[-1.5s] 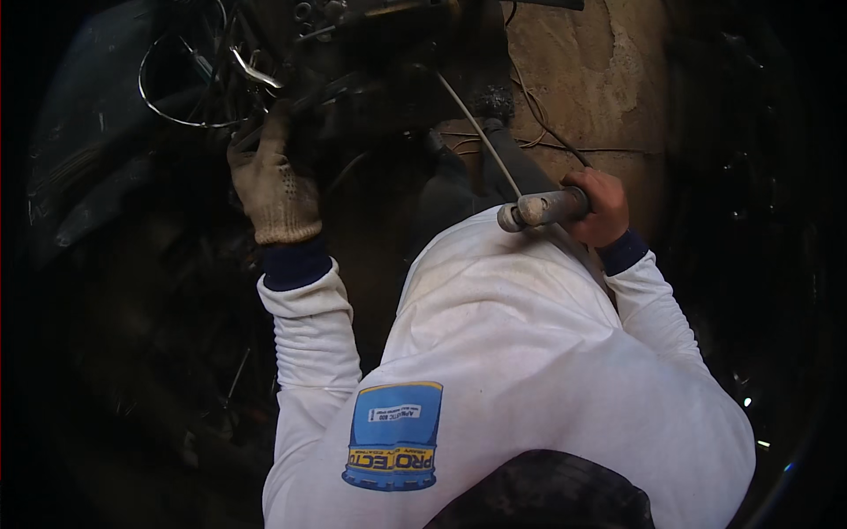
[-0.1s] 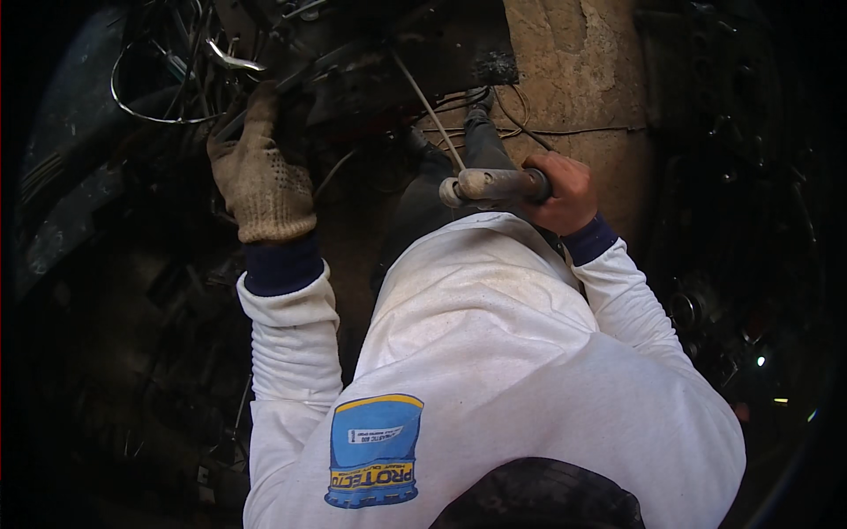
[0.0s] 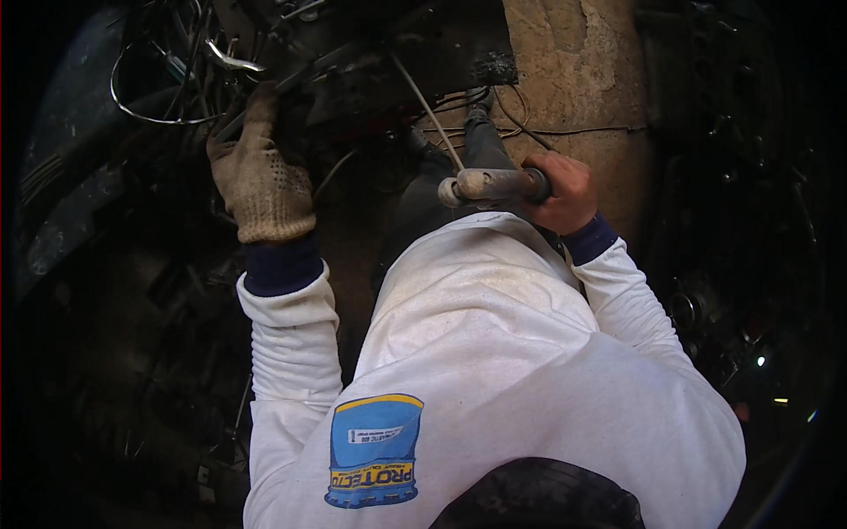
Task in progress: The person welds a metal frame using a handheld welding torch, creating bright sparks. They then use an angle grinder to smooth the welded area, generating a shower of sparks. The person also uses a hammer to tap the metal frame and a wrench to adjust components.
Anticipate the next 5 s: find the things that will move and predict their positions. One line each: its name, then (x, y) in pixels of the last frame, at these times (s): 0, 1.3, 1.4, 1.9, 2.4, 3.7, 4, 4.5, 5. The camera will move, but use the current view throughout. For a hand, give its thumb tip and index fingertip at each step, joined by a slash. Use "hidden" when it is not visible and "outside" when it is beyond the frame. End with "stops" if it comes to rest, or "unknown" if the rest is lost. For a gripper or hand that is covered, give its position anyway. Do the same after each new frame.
welding electrode holder with rod: (495, 185) (497, 192) (497, 190) (484, 178) (483, 177) (675, 77) (688, 30) outside hidden
left hand: (268, 90)/(246, 88) (269, 99)/(258, 81) (267, 98)/(252, 79) (262, 92)/(243, 92) (260, 92)/(241, 89) (226, 110)/(221, 113) (220, 119)/(216, 120) (229, 110)/(217, 116) (359, 35)/(246, 50)
right hand: (510, 190)/(526, 162) (517, 186)/(527, 164) (517, 187)/(527, 164) (505, 184)/(515, 155) (505, 180)/(516, 154) (649, 94)/(665, 73) (672, 49)/(679, 30) outside outside

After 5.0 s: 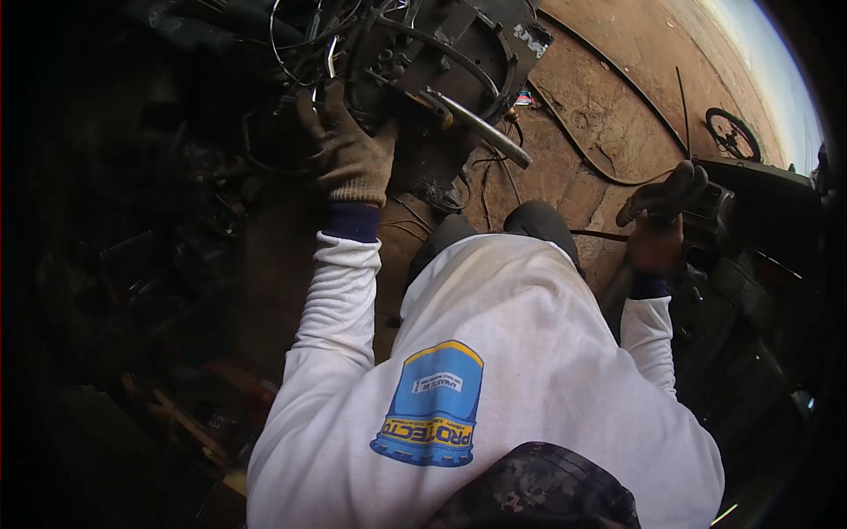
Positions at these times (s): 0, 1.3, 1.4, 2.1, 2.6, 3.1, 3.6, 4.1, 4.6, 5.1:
welding electrode holder with rod: (670, 196) hidden hidden hidden hidden outside hidden hidden hidden hidden
left hand: (392, 121)/(337, 81) (458, 278)/(445, 279) (458, 282)/(446, 283) (521, 286)/(519, 286) (509, 276)/(504, 279) (326, 157)/(317, 165) (310, 110)/(290, 102) (292, 91)/(296, 90) (289, 92)/(297, 92) (290, 107)/(292, 98)

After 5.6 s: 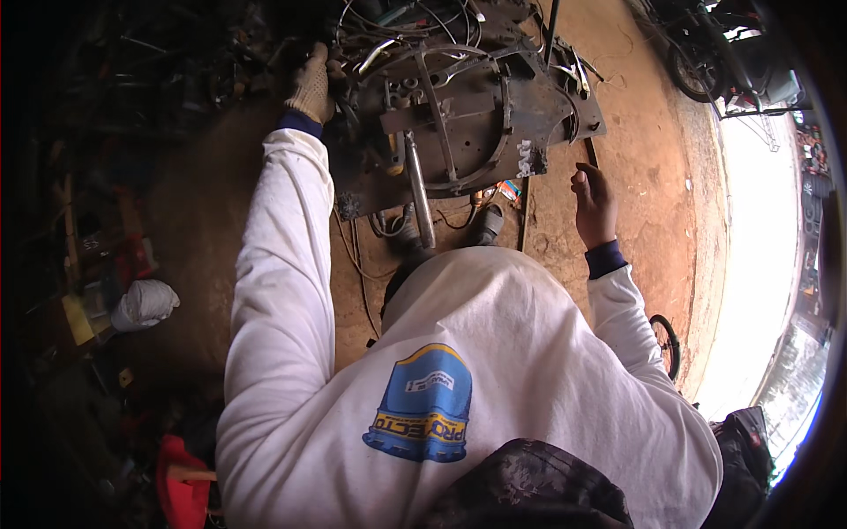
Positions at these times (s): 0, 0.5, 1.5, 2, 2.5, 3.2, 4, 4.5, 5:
yellow and black handled screwdriver: (393, 152) (393, 152) (393, 152) (393, 152) (393, 152) (389, 143) (309, 154) (346, 138) (342, 141)
left hand: (321, 42)/(339, 56) (326, 42)/(344, 58) (328, 44)/(329, 52) (312, 68)/(303, 68) (308, 180)/(301, 173) (415, 150)/(377, 132) (326, 175)/(296, 160) (359, 155)/(325, 137) (352, 164)/(318, 149)
right hand: (578, 174)/(578, 167) (569, 166)/(566, 161) (565, 163)/(562, 159) (574, 170)/(572, 164) (569, 167)/(566, 162) (559, 168)/(557, 163) (552, 164)/(553, 159) (561, 184)/(559, 178) (558, 184)/(559, 178)

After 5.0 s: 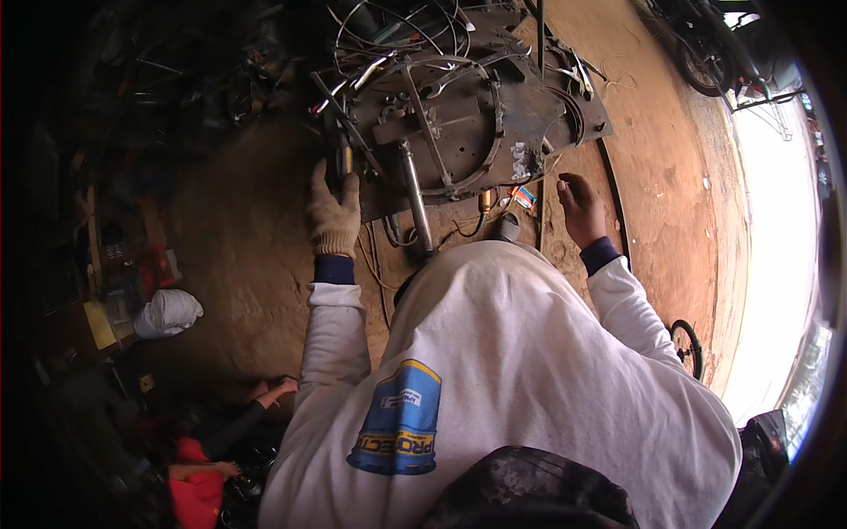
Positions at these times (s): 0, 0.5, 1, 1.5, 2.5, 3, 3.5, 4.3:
left hand: (355, 176)/(323, 164) (348, 179)/(319, 167) (335, 173)/(304, 160) (444, 61)/(432, 50) (450, 60)/(435, 55) (432, 53)/(432, 43) (408, 68)/(403, 58) (410, 69)/(406, 61)
right hand: (559, 184)/(560, 179) (558, 181)/(560, 176) (566, 183)/(566, 179) (578, 183)/(575, 180) (582, 191)/(581, 189) (566, 99)/(565, 93) (534, 55)/(528, 51) (551, 83)/(553, 87)

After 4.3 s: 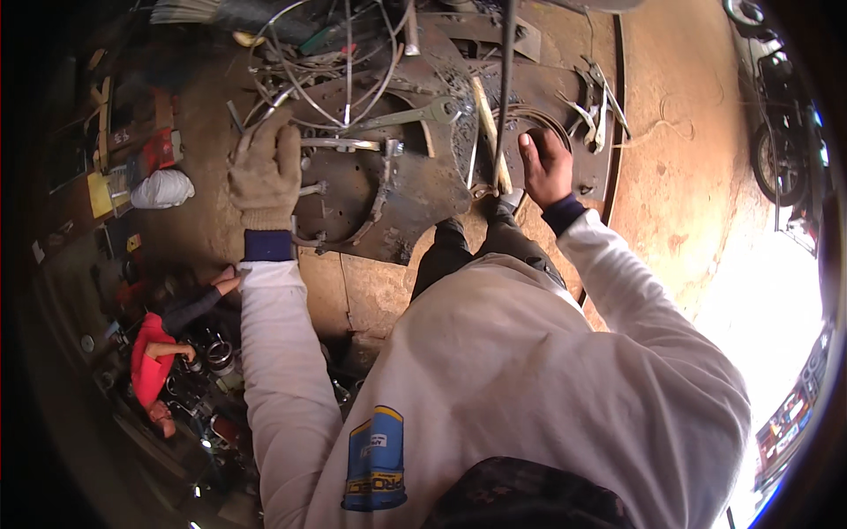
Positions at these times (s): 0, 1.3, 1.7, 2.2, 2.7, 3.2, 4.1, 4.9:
hammer with steel tube handle: hidden (283, 262) (270, 294) (454, 142) (393, 101) (334, 61) (360, 74) (383, 123)
left hand: (292, 131)/(292, 117) (298, 287)/(279, 270) (321, 302)/(319, 294) (311, 219)/(278, 203) (317, 200)/(285, 179) (311, 202)/(290, 187) stops
right hand: (516, 140)/(522, 140) (477, 157)/(477, 140) (403, 247)/(391, 215) (476, 185)/(488, 162) (421, 118)/(439, 102) (382, 100)/(373, 83) (415, 122)/(397, 104) (426, 139)/(413, 121)

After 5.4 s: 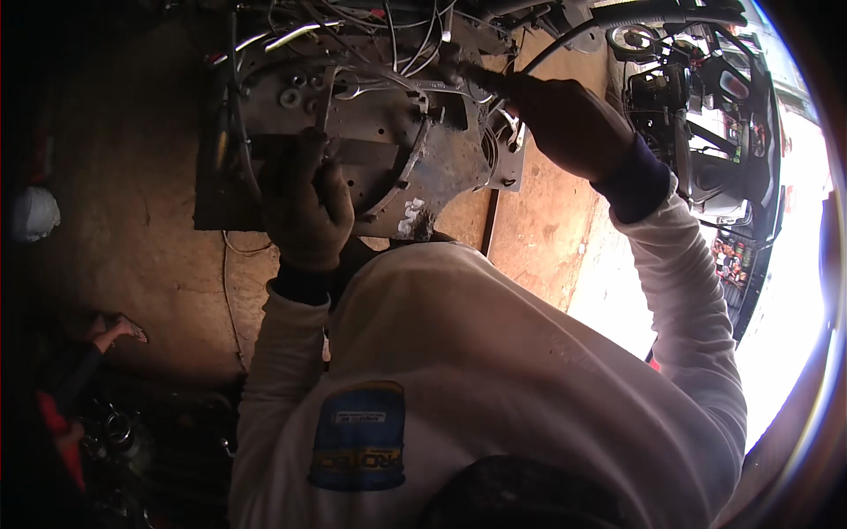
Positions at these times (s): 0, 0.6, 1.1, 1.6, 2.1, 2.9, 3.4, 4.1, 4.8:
hammer with steel tube handle: (479, 75) (490, 33) (474, 107) (484, 81) (484, 100) (526, 170) (527, 165) (525, 167) (526, 186)
left hand: (331, 162)/(319, 131) (333, 160)/(320, 130) (331, 160)/(319, 130) (332, 162)/(322, 130) (327, 163)/(311, 132) (444, 129)/(443, 121) (430, 124)/(428, 109) (461, 104)/(463, 90) (448, 50)/(447, 44)
right hand: (519, 108)/(500, 86) (512, 98)/(494, 68) (508, 127)/(486, 98) (515, 128)/(500, 99) (504, 146)/(494, 114) (531, 199)/(530, 179) (529, 194)/(529, 174) (528, 198)/(526, 182) (528, 209)/(528, 194)

